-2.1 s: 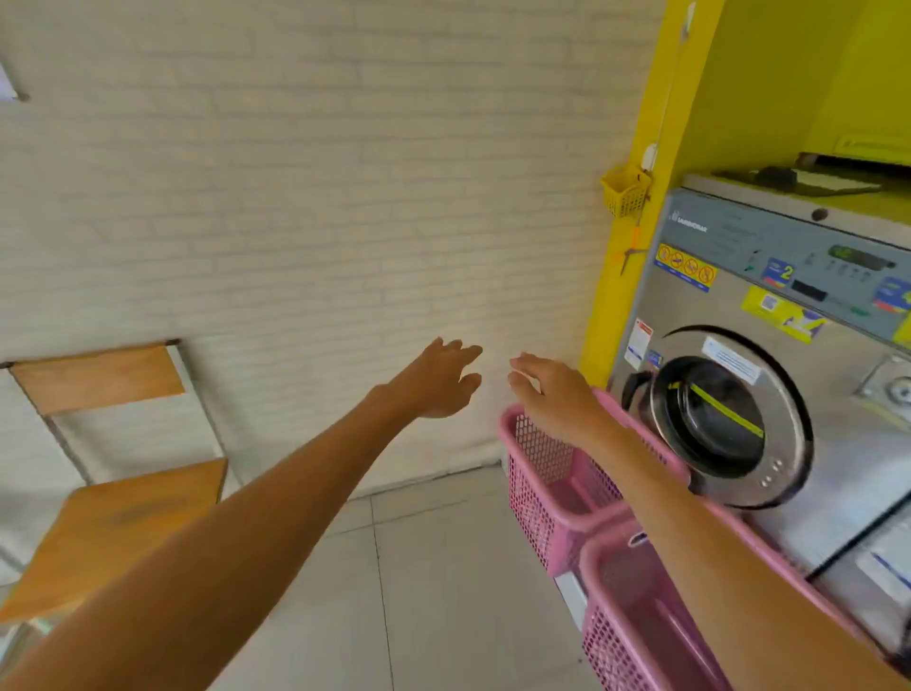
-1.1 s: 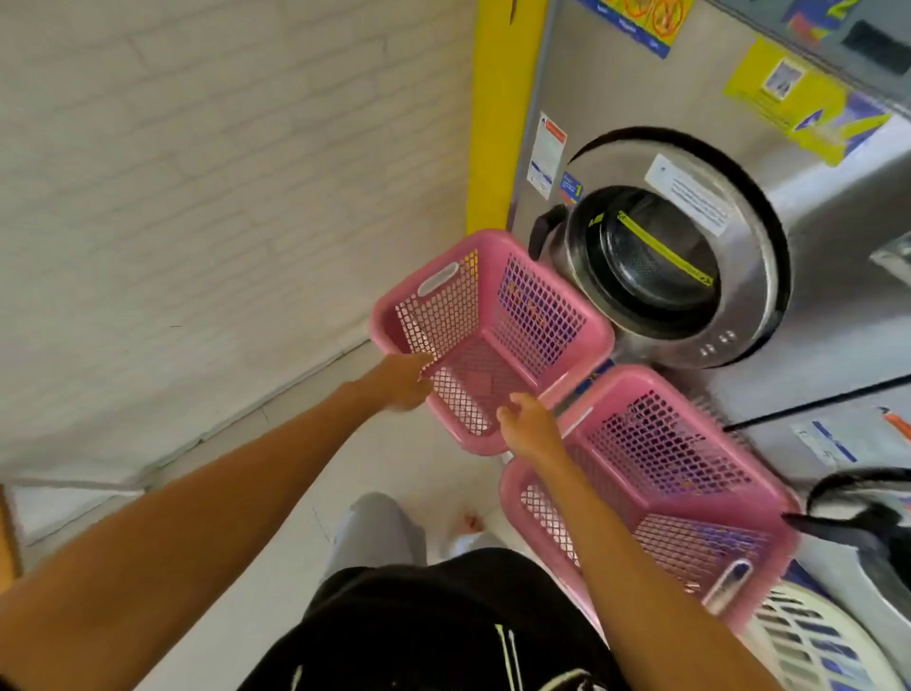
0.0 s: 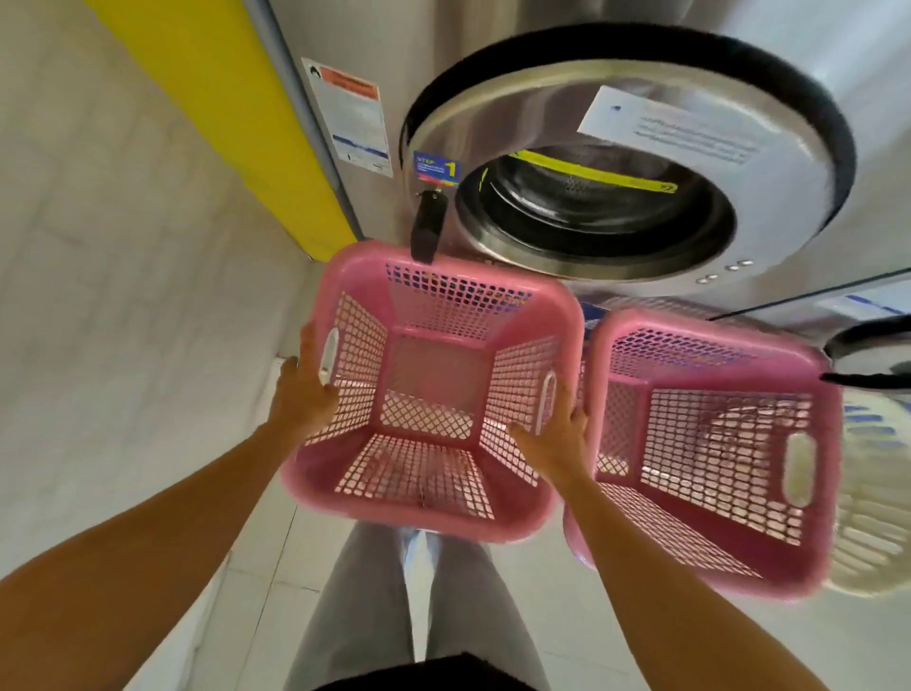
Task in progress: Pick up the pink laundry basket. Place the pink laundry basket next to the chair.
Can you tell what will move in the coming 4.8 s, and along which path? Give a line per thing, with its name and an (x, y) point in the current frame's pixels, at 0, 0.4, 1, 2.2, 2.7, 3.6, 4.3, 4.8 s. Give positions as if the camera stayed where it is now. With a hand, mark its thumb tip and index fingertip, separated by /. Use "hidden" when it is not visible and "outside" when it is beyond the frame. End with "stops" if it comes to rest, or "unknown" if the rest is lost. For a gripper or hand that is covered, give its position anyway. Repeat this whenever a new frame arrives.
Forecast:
pink laundry basket: (434, 392) (427, 417) (338, 493) outside outside outside outside outside
left hand: (339, 380)/(312, 321) (311, 383)/(289, 331) (211, 578)/(125, 545) outside outside outside outside outside
right hand: (512, 428)/(565, 377) (545, 417)/(565, 362) (429, 385)/(396, 336) outside outside outside outside outside

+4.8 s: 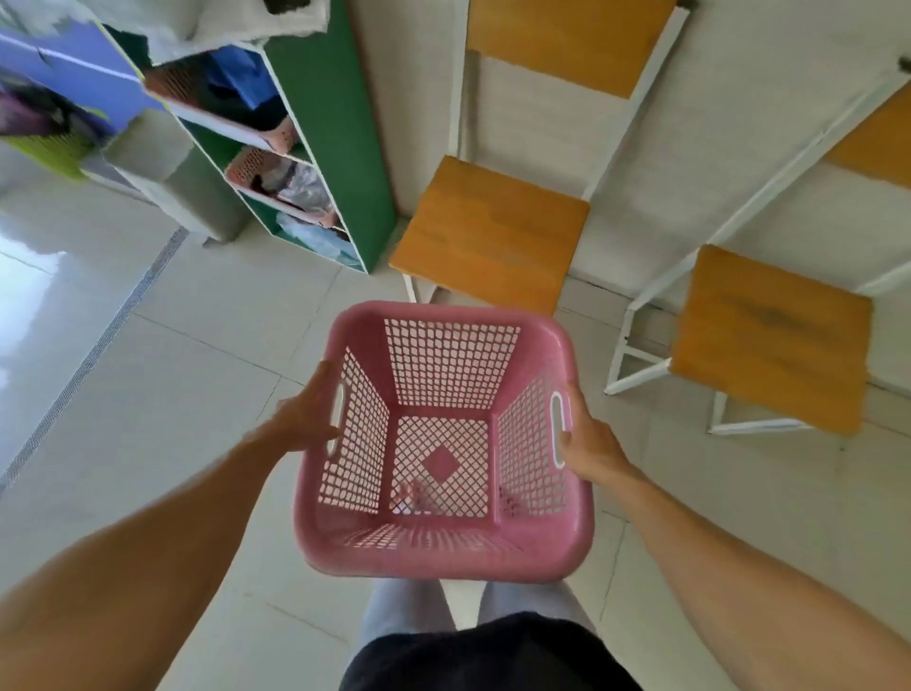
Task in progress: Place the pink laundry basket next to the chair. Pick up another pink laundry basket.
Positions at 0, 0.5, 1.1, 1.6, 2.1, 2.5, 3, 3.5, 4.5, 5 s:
pink laundry basket: (444, 442) (441, 403) (457, 384) (458, 387) (456, 390) (513, 403) stops
left hand: (344, 429)/(329, 353) (375, 369)/(385, 317) (383, 355)/(397, 314) (380, 369)/(397, 321) (384, 378)/(396, 336) (437, 427)/(464, 391) (555, 496)/(580, 467) outside outside outside
right hand: (567, 429)/(568, 369) (540, 438)/(542, 389) (537, 418)/(549, 382) (537, 421)/(548, 389) (538, 432)/(546, 398) (536, 463)/(544, 432) (650, 581)/(659, 556) outside outside outside

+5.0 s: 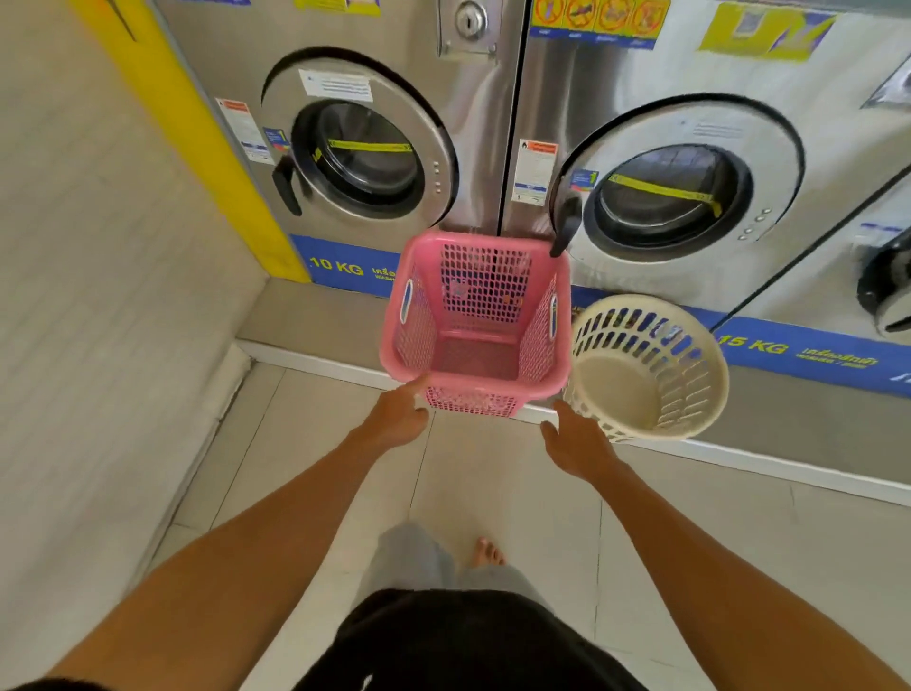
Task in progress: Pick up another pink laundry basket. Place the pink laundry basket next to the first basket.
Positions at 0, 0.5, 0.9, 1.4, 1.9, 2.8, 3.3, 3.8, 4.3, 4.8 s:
pink laundry basket: (477, 321) (477, 321) (477, 321) (471, 351) (439, 368) (335, 548) outside outside outside outside
left hand: (421, 409)/(428, 373) (394, 325)/(400, 297) (404, 310)/(405, 291) (398, 324)/(395, 270) (367, 345)/(341, 287) outside outside outside outside outside
right hand: (546, 422)/(554, 402) (536, 334)/(543, 319) (532, 332)/(548, 310) (534, 327)/(550, 290) (519, 291)/(511, 257) (326, 418)/(279, 401) outside outside outside outside

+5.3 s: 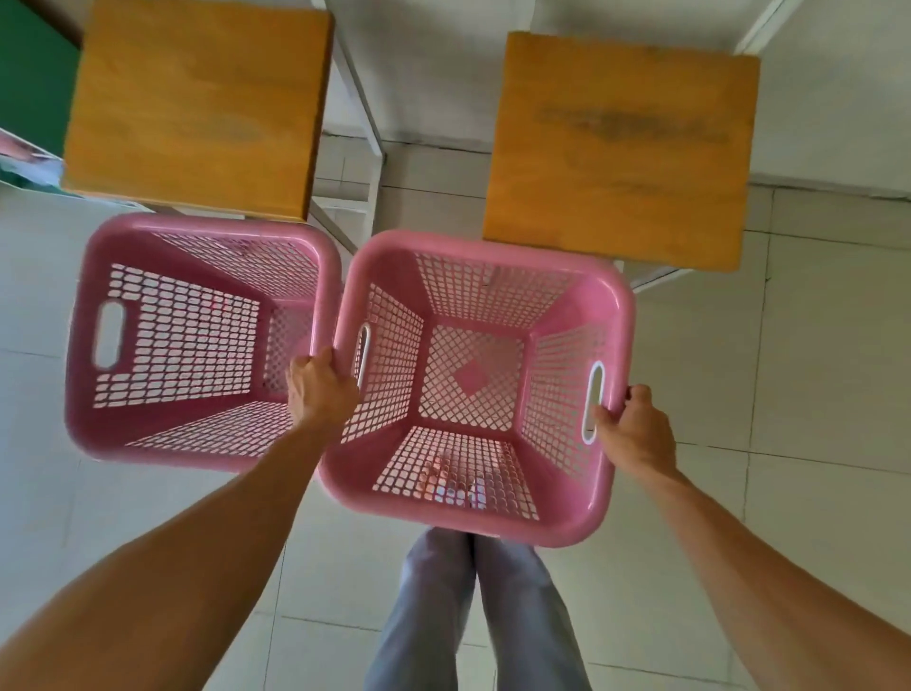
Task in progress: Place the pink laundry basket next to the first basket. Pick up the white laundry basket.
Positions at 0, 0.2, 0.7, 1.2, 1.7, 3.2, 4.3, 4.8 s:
pink laundry basket: (474, 385) (468, 366) (465, 384) (459, 369) (458, 369) hidden hidden hidden
left hand: (344, 384)/(342, 372) (345, 373)/(341, 360) (347, 387)/(339, 373) (344, 387)/(325, 369) (396, 399)/(381, 375) outside outside outside
right hand: (601, 407)/(622, 406) (579, 395)/(599, 394) (576, 399)/(594, 398) (567, 387)/(586, 386) (570, 376)/(589, 379) outside outside outside

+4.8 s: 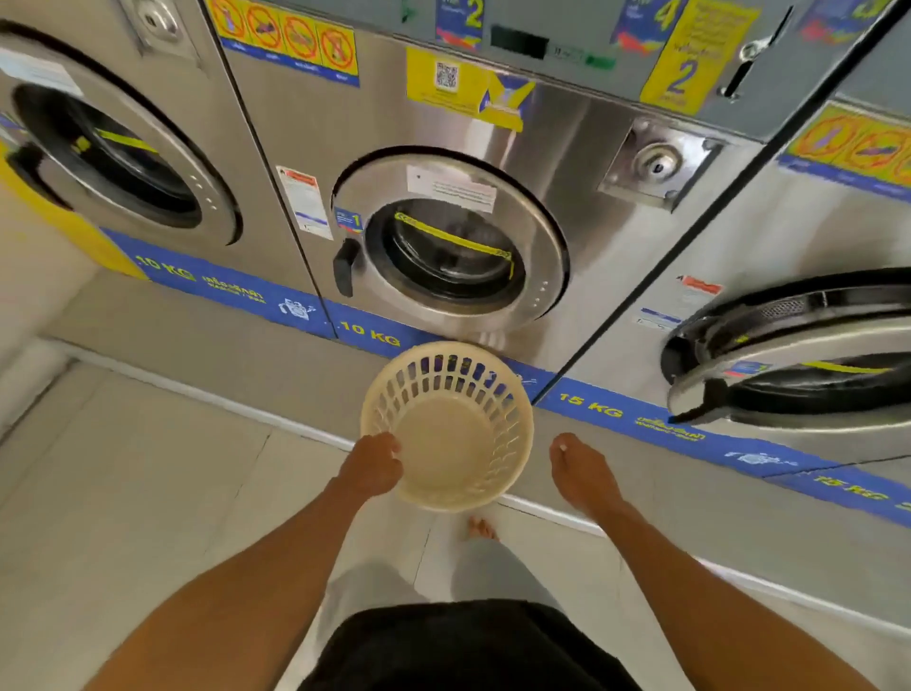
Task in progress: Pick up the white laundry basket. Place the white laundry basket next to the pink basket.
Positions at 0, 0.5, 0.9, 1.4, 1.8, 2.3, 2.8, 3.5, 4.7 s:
round white laundry basket: (447, 425) (447, 425) (449, 426) (432, 469) (371, 538) (200, 632) outside outside outside
left hand: (395, 464)/(400, 451) (390, 493)/(390, 470) (395, 484)/(376, 444) (364, 510)/(329, 467) (290, 649)/(223, 613) outside outside outside outside
right hand: (561, 448)/(560, 454) (520, 439)/(521, 440) (517, 429)/(518, 396) (517, 448)/(506, 423) (443, 455)/(420, 431) (249, 520)/(218, 489) outside outside outside

